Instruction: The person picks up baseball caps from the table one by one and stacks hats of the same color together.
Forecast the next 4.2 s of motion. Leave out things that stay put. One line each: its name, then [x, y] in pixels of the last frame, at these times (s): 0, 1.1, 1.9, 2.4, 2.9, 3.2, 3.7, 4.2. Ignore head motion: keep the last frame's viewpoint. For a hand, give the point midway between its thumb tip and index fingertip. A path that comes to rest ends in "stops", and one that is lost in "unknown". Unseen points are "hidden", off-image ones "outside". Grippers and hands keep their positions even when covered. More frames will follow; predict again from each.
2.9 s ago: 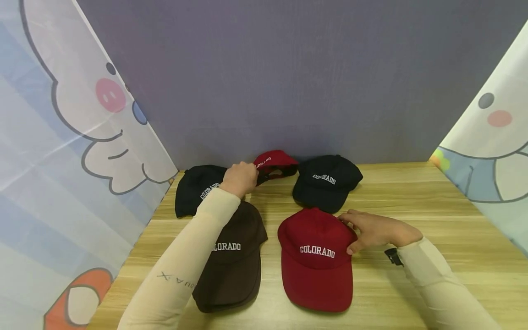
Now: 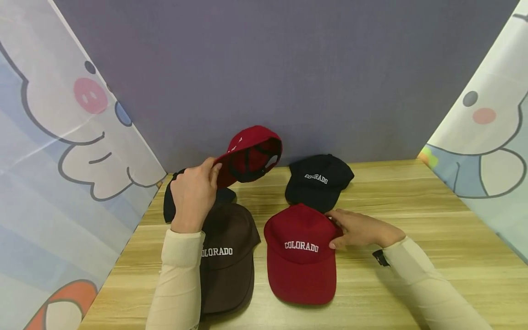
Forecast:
red Colorado baseball cap: [251, 154] [264, 169] [278, 168] [281, 167] [288, 168] [298, 175] [305, 184] [307, 195]
left hand: [214, 167] [232, 162] [247, 164] [254, 164] [269, 173] [278, 181] [293, 195] [306, 209]
right hand: [328, 235] [327, 236] [321, 234] [325, 230] [336, 221] [341, 217] [345, 211] [346, 211]

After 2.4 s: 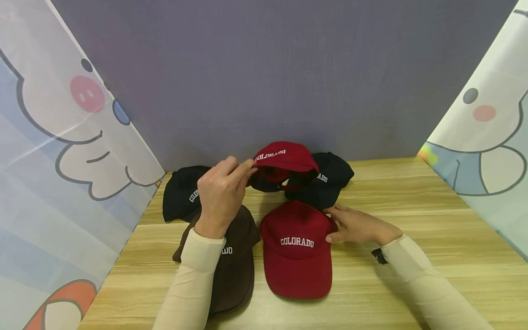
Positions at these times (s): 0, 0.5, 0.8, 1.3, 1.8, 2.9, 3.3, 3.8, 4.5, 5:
red Colorado baseball cap: [281, 166] [288, 167] [298, 173] [305, 183] [307, 194] [304, 216] [303, 224] [303, 230] [302, 234] [300, 234]
left hand: [253, 163] [269, 172] [279, 180] [293, 194] [306, 208] [306, 254] [310, 269] [315, 282] [315, 290] [316, 294]
right hand: [325, 229] [336, 219] [341, 216] [346, 210] [347, 210] [344, 215] [344, 215] [343, 216] [337, 212] [333, 212]

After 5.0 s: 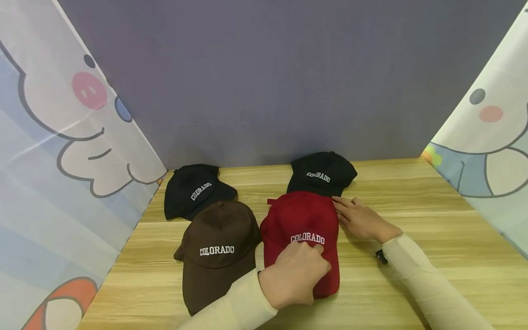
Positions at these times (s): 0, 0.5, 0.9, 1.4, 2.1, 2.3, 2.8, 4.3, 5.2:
black Colorado baseball cap: [323, 174] [323, 174] [322, 173] [329, 176] [352, 186] [358, 191] [373, 217] [383, 231] [383, 231]
left hand: [318, 295] [320, 296] [325, 288] [320, 236] [317, 235] [316, 235] [313, 231] [305, 215] [161, 194]
right hand: [336, 212] [334, 200] [329, 188] [333, 186] [361, 191] [368, 198] [388, 226] [430, 213] [432, 220]

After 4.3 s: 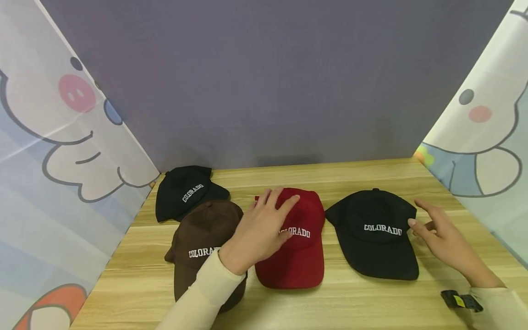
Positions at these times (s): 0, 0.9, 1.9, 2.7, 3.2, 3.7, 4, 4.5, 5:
black Colorado baseball cap: [189, 192] [189, 192] [194, 189] [195, 185] [194, 182] [193, 175] [192, 172] [190, 165] [194, 160]
left hand: [293, 217] [152, 197] [165, 206] [163, 198] [163, 191] [160, 184] [158, 181] [155, 174] [157, 171]
right hand: [420, 213] [422, 220] [418, 223] stops

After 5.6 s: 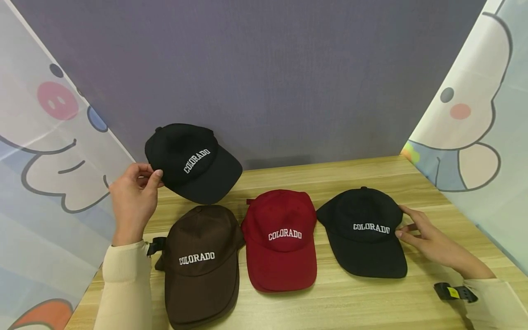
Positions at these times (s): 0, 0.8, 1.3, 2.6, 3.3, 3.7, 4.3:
black Colorado baseball cap: [191, 161] [215, 163] [227, 164] [254, 168] [270, 168] [281, 170] [299, 175]
left hand: [150, 172] [170, 172] [181, 173] [206, 176] [222, 173] [233, 172] [250, 174]

